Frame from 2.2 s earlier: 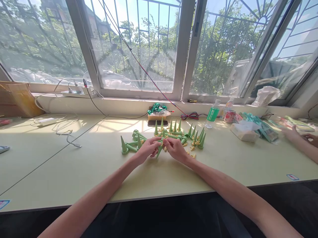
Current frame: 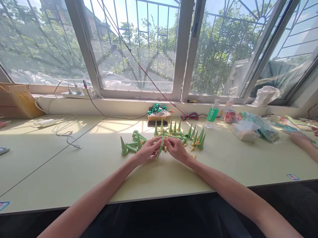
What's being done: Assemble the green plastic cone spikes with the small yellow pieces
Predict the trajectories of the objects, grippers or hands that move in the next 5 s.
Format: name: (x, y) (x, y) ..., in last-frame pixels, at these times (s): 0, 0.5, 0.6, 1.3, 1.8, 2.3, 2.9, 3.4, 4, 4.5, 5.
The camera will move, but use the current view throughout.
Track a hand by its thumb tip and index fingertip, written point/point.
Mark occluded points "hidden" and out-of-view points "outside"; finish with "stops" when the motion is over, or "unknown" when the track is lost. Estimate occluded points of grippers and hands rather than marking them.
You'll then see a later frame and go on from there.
green plastic cone spike: (160, 149) (159, 154) (158, 156) (159, 161) stops
left hand: (163, 140)/(165, 138) (167, 148)/(165, 138) (167, 151)/(166, 142) (167, 156)/(163, 151) (161, 142)/(160, 144) (153, 137)/(154, 140) (153, 137)/(153, 135) (151, 134)/(155, 136) (164, 139)/(163, 141) (163, 141)/(164, 140) (162, 139)/(162, 144)
right hand: (164, 139)/(167, 148) (165, 138)/(170, 148) (167, 137)/(169, 146) (166, 138)/(170, 146) (165, 139)/(169, 146) (161, 146)/(168, 152) (158, 149)/(163, 155) (160, 148)/(164, 154) (164, 143)/(163, 143) stops

